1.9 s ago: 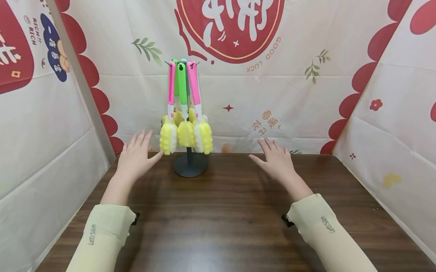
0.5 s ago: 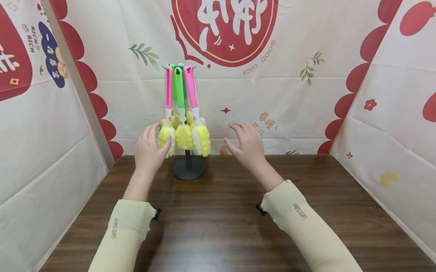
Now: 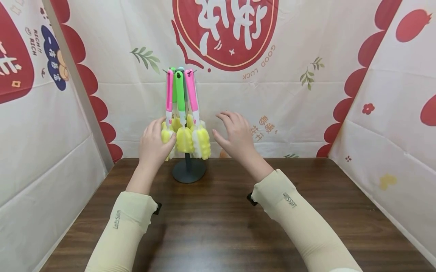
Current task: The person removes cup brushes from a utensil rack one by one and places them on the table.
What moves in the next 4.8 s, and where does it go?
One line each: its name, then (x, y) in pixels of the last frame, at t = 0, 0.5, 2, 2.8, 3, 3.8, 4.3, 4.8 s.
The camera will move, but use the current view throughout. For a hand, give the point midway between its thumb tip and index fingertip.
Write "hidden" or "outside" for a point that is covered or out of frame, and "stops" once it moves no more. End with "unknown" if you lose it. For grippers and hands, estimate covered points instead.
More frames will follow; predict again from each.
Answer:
left hand: (177, 126) (177, 122) (175, 112) (175, 109) (176, 111) (176, 118) (174, 117) (171, 115)
right hand: (222, 123) (218, 110) (188, 83) (184, 76) (183, 75) (183, 74) (188, 74) (189, 75)

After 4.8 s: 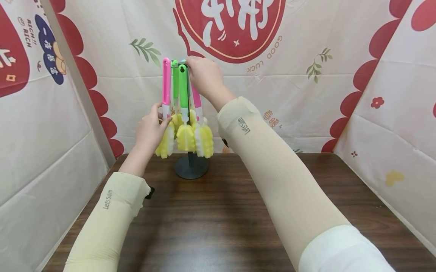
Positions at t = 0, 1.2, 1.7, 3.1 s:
pink-handled sponge cup brush: (166, 110) (158, 127) (147, 138) (128, 161)
left hand: (174, 110) (166, 128) (156, 138) (137, 159)

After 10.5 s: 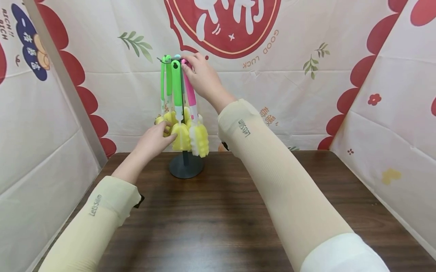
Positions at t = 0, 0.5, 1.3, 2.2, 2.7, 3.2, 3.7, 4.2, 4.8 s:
green-handled sponge cup brush: (178, 107) (178, 107) (180, 107) (180, 105) (177, 106) (174, 111) (170, 116) (163, 122) (155, 130)
left hand: (181, 131) (185, 128) (187, 128) (187, 127) (185, 128) (182, 133) (177, 138) (169, 145) (161, 154)

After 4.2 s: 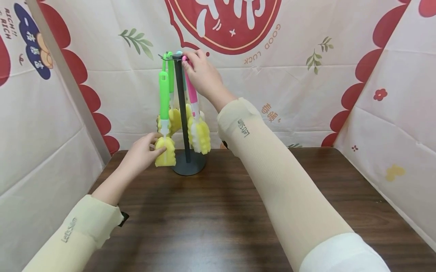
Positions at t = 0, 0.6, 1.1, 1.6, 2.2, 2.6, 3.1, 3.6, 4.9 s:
green-handled sponge cup brush: (164, 119) (157, 127) (150, 135) (145, 144) (136, 153) (134, 158) (134, 167) (135, 174) (131, 187)
left hand: (171, 143) (162, 151) (155, 157) (151, 164) (141, 172) (138, 178) (136, 184) (136, 188) (132, 199)

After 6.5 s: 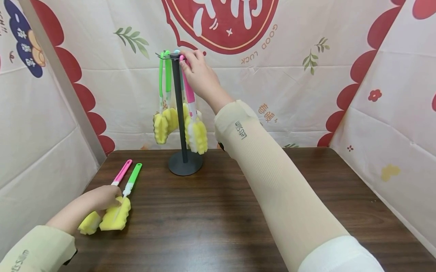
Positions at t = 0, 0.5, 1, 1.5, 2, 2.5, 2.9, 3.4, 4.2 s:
right hand: (185, 58) (185, 58) (185, 57) (186, 58) (184, 57) (184, 56) (186, 58) (192, 58) (196, 58)

